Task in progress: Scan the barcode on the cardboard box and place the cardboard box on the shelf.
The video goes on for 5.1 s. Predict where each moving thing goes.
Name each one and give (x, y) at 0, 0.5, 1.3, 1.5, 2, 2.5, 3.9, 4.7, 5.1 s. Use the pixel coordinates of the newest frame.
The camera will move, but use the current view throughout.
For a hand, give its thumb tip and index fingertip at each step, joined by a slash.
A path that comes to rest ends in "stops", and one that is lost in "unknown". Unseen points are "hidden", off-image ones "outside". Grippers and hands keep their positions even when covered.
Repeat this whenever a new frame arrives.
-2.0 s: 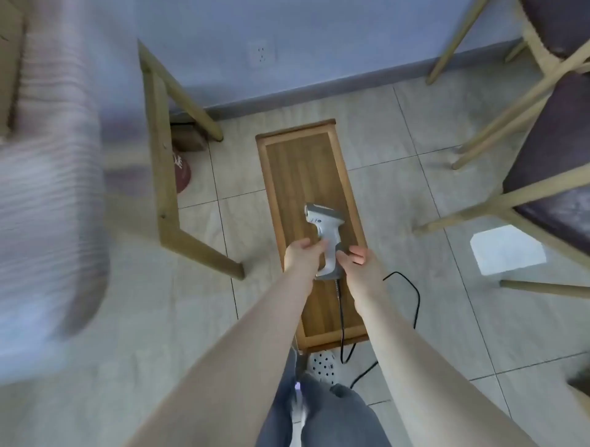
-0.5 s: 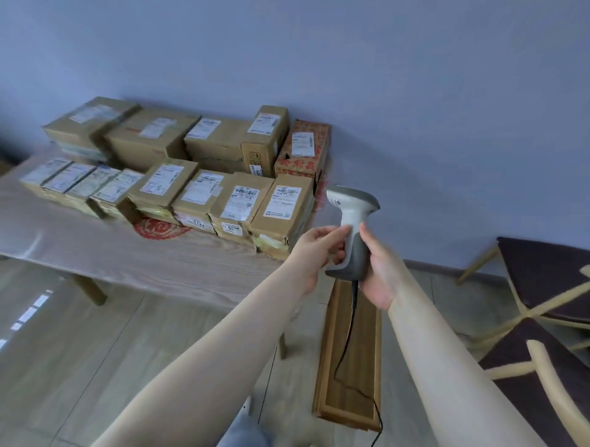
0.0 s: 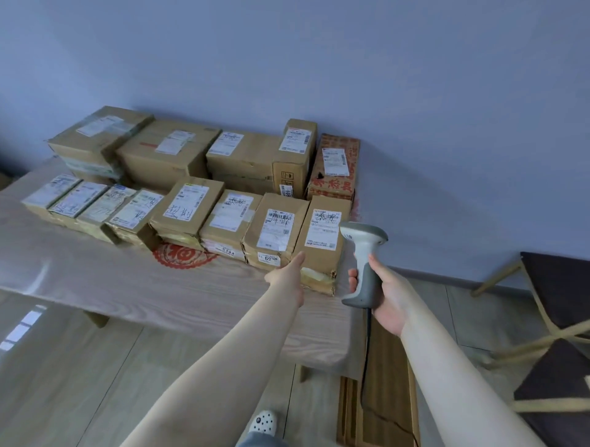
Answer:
gray and white barcode scanner: (365, 263) (363, 269) (387, 282) (387, 288) (371, 314) (407, 291) (371, 299) outside outside
long cardboard box with white label: (322, 241) (332, 243) (344, 266) (333, 291) (327, 308) (336, 270) (296, 260) outside outside
right hand: (365, 253)/(352, 259) (361, 258)/(353, 266) (386, 273)/(375, 278) (386, 278)/(374, 284) (368, 303)/(356, 310) (405, 276)/(375, 278) (365, 283)/(342, 282) outside outside

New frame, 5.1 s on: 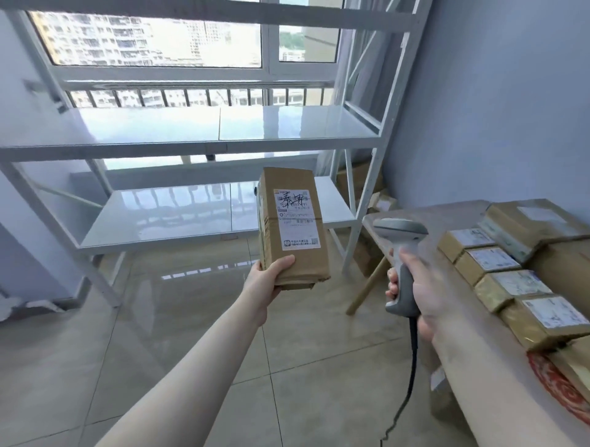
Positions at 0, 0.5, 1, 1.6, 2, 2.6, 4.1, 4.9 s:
gray and white barcode scanner: (403, 265) (373, 173) (371, 134) (380, 119) (383, 120) (382, 124) (570, 408) outside
long cardboard box with white label: (293, 227) (308, 143) (320, 97) (339, 85) (343, 93) (345, 95) hidden hidden
left hand: (292, 258)/(283, 258) (305, 171)/(297, 181) (322, 114)/(320, 124) (342, 91)/(342, 105) (344, 96)/(342, 109) (347, 99)/(340, 113) (461, 287)/(456, 294) outside
right hand: (397, 248)/(391, 262) (370, 159)/(366, 171) (369, 123)/(365, 131) (378, 108)/(373, 117) (382, 112)/(378, 118) (380, 115)/(375, 122) (585, 386)/(559, 389) outside

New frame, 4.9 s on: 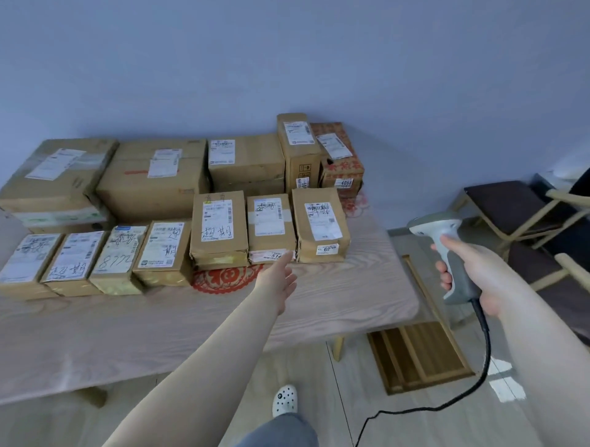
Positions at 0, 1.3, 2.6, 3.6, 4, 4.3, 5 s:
gray and white barcode scanner: (447, 256) (412, 232) (399, 256) (297, 300) (287, 296) (232, 343) outside
cardboard box with 69 sticker: (320, 223) (342, 252) (344, 280) (209, 301) (195, 304) (113, 397) outside
left hand: (295, 252)/(292, 264) (347, 265)/(329, 270) (355, 297)/(327, 292) (234, 320)/(197, 318) (219, 329)/(177, 329) (139, 425)/(103, 437) outside
right hand: (439, 234)/(429, 247) (402, 218)/(393, 231) (389, 242)/(378, 258) (283, 299)/(279, 315) (273, 292)/(260, 306) (213, 344)/(210, 355) outside

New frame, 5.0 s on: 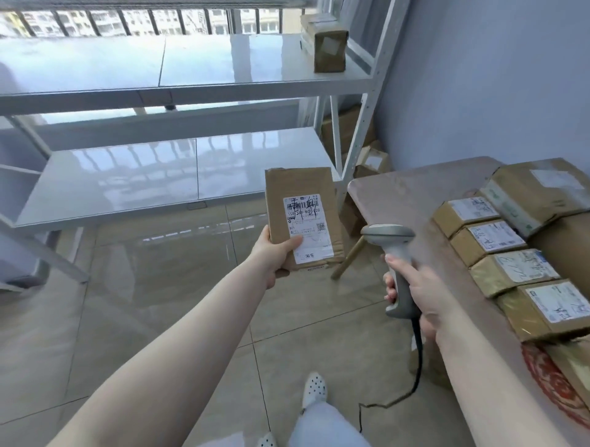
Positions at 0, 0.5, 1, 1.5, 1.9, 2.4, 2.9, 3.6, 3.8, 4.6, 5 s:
gray and white barcode scanner: (396, 267) (340, 151) (333, 97) (334, 79) (340, 81) (346, 92) (385, 188) outside outside outside outside
cardboard box with 69 sticker: (303, 218) (269, 126) (267, 42) (286, 43) stops
left hand: (301, 238)/(290, 230) (268, 132)/(255, 129) (263, 35)/(260, 50) (283, 26)/(277, 38) (289, 24)/(284, 35) (277, 33)/(272, 42) (335, 159)/(335, 162) (519, 325)/(514, 330) outside outside outside
right hand: (384, 256)/(384, 261) (327, 145)/(332, 152) (323, 92)/(328, 98) (325, 74)/(328, 81) (331, 74)/(333, 82) (338, 84)/(340, 93) (382, 175)/(380, 183) outside outside outside outside

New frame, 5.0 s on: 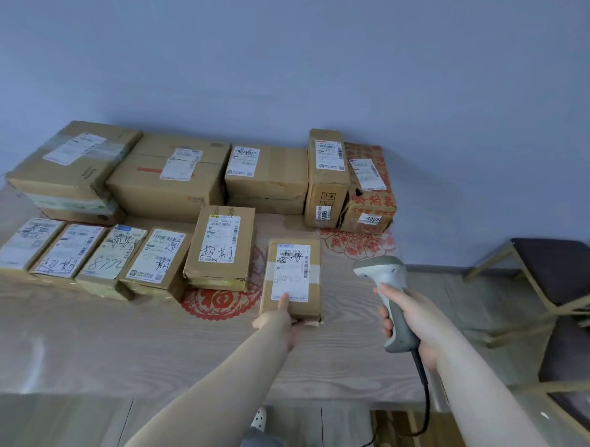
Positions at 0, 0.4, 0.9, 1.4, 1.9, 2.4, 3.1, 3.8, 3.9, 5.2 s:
gray and white barcode scanner: (391, 300) (401, 328) (408, 340) (399, 352) (381, 336) (381, 314) (371, 321) (262, 365) (213, 393) outside
taped cardboard box with 5144 sticker: (292, 279) (295, 331) (316, 341) (306, 352) (286, 348) (281, 302) (289, 298) (154, 368) (93, 407) hidden
left hand: (287, 292)/(280, 306) (297, 343)/(262, 381) (313, 350)/(288, 370) (320, 364)/(292, 396) (292, 358)/(284, 379) (295, 324)/(264, 331) (303, 319)/(273, 326) (154, 407)/(144, 397) outside/(85, 445) unknown
right hand: (375, 283)/(374, 292) (386, 313)/(379, 318) (393, 325)/(384, 330) (384, 340)/(377, 346) (364, 322)/(358, 330) (375, 291)/(352, 309) (366, 301)/(338, 310) (248, 342)/(238, 367) (197, 371)/(189, 397) outside

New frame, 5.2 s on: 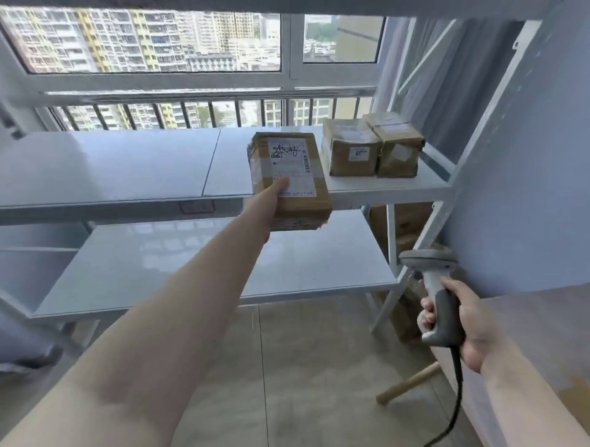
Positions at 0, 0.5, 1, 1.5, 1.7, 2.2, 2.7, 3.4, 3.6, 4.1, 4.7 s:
gray and white barcode scanner: (437, 295) (402, 235) (391, 225) (398, 233) (405, 242) (470, 366) hidden hidden hidden hidden hidden
taped cardboard box with 5144 sticker: (289, 179) (292, 149) (307, 150) (306, 146) (306, 148) (306, 148) hidden hidden hidden hidden hidden
left hand: (290, 182)/(283, 193) (292, 136)/(288, 152) (305, 135)/(301, 147) (299, 132)/(281, 150) (314, 162)/(304, 172) (380, 290)/(377, 296) outside unknown
right hand: (437, 278)/(424, 294) (403, 221)/(393, 233) (393, 211)/(383, 221) (401, 218)/(388, 226) (408, 225)/(392, 235) (482, 343)/(453, 351) unknown

